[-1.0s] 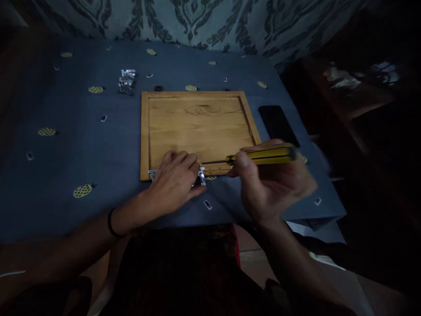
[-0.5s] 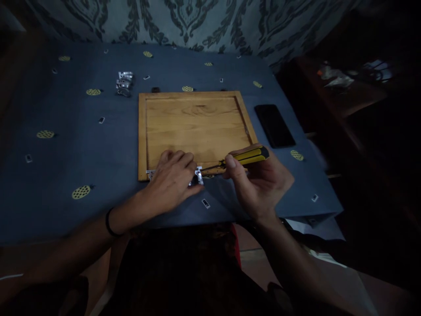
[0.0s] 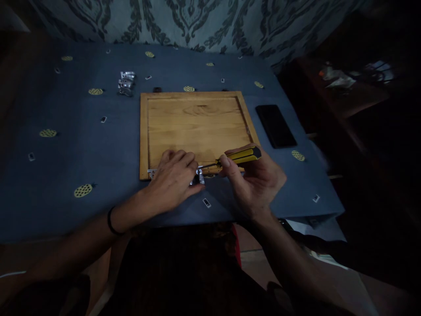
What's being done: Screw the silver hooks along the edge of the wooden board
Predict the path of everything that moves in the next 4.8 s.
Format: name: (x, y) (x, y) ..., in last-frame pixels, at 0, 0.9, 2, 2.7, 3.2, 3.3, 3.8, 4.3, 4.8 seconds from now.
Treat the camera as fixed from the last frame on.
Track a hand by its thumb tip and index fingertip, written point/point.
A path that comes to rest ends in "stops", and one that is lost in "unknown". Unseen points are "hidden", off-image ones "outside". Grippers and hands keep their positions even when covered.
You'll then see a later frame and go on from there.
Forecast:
yellow and black screwdriver: (231, 160) (240, 157) (234, 161) (252, 137) (254, 148) (255, 147) (254, 152) (243, 159) (237, 159)
left hand: (202, 185)/(193, 172) (202, 183)/(193, 173) (200, 180)/(188, 167) (172, 174)/(164, 160) (205, 188)/(198, 167) (204, 187)/(197, 167) (202, 185)/(198, 168) (202, 185)/(196, 171) (202, 184)/(195, 172)
right hand: (220, 156)/(223, 161) (230, 151)/(230, 158) (225, 159)/(225, 162) (261, 132)/(248, 132) (265, 143)/(250, 141) (264, 143)/(250, 141) (263, 146)/(248, 145) (243, 157)/(236, 156) (233, 156)/(228, 157)

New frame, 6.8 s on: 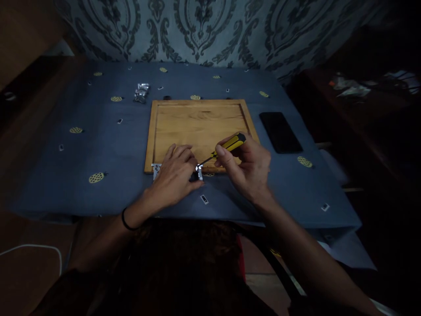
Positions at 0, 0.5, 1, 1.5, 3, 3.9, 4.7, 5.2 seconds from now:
yellow and black screwdriver: (222, 150) (217, 150) (216, 150) hidden hidden (200, 206) (261, 152) (230, 149)
left hand: (201, 182)/(196, 170) (201, 182)/(197, 166) (200, 158)/(201, 144) (319, 91)/(282, 137) (339, 50)/(279, 131) (230, 142)/(240, 178) (202, 182)/(195, 167) (202, 183)/(195, 167)
right hand: (216, 145)/(220, 155) (203, 146)/(217, 155) (201, 144)/(221, 156) (202, 152)/(213, 150) (199, 177)/(199, 184) (195, 214)/(190, 208) (250, 150)/(235, 149) (218, 149)/(213, 151)

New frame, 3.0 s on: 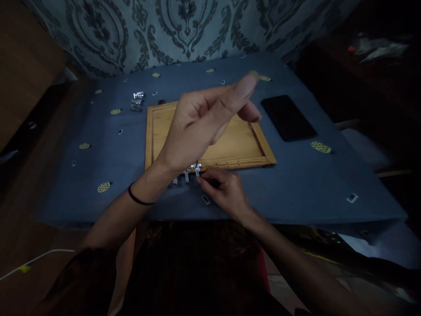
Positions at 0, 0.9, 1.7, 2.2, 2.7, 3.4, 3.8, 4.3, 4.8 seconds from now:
yellow and black screwdriver: hidden (195, 208) (249, 147) (220, 147) (215, 149) (206, 147) (203, 153) stops
left hand: (279, 36)/(256, 125) (194, 146)/(206, 181) (203, 182)/(194, 168) stops
right hand: (198, 177)/(199, 184) (190, 217)/(186, 211) (236, 146)/(225, 147) (207, 148)/(205, 151) (202, 151)/(201, 153) (195, 152)/(196, 157) (194, 152)/(193, 162) (207, 114)/(204, 152) (207, 105)/(214, 151)

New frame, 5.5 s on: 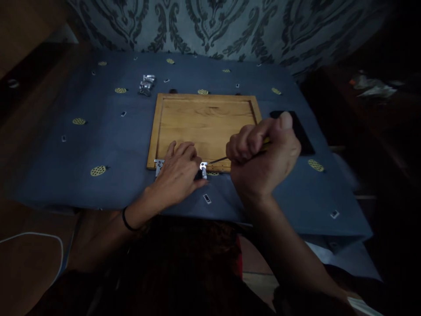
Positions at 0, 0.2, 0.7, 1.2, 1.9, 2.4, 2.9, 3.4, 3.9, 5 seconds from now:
yellow and black screwdriver: (249, 151) (240, 151) (240, 149) (246, 151) (246, 152) (243, 155) (239, 159) (240, 159) (241, 158) (275, 163)
left hand: (205, 180)/(198, 167) (204, 181)/(197, 166) (199, 180)/(189, 153) (195, 183)/(191, 163) (200, 181)/(192, 164) (192, 175)/(183, 153) (183, 186)/(182, 161) (185, 180)/(183, 163) (185, 185)/(182, 161) (174, 182)/(170, 157)
right hand: (304, 92)/(258, 153) (288, 99)/(247, 154) (277, 101)/(241, 154) (277, 107)/(242, 155) (288, 103)/(244, 155) (284, 112)/(240, 159) (277, 118)/(238, 162) (279, 115)/(240, 163) (275, 116)/(242, 161) (337, 126)/(287, 167)

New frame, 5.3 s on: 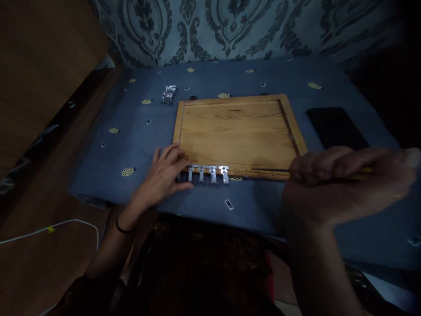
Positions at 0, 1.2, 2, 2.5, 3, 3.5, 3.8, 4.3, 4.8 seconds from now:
yellow and black screwdriver: (326, 172) (267, 155) (195, 153) (191, 153) (189, 153) (188, 153) stops
right hand: (402, 135)/(345, 176) (309, 87)/(284, 167) (208, 110)/(207, 158) (199, 114)/(201, 159) (195, 120)/(200, 162) (192, 117)/(199, 160) (191, 112)/(199, 158) (188, 135)/(177, 147) (189, 121)/(191, 142)

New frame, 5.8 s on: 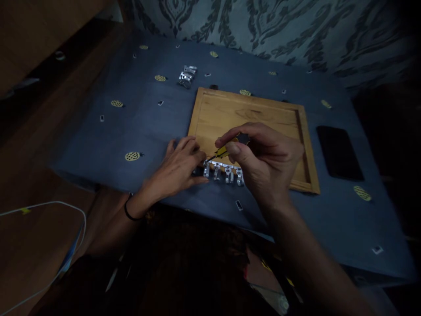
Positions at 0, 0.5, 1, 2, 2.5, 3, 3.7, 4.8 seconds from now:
yellow and black screwdriver: (226, 149) (255, 146) (238, 148) (231, 149) (265, 149) (336, 161) (318, 187) hidden
left hand: (207, 180)/(206, 161) (206, 180)/(205, 161) (206, 179)/(206, 161) (207, 180)/(205, 162) (205, 178)/(203, 162) (201, 173)/(197, 155) (164, 142)/(164, 145) (168, 140)/(165, 132)
right hand: (221, 137)/(218, 142) (265, 134)/(255, 132) (240, 138)/(234, 138) (222, 140)/(226, 142) (274, 132)/(269, 135) (384, 145)/(364, 148) (351, 181)/(337, 182) unknown

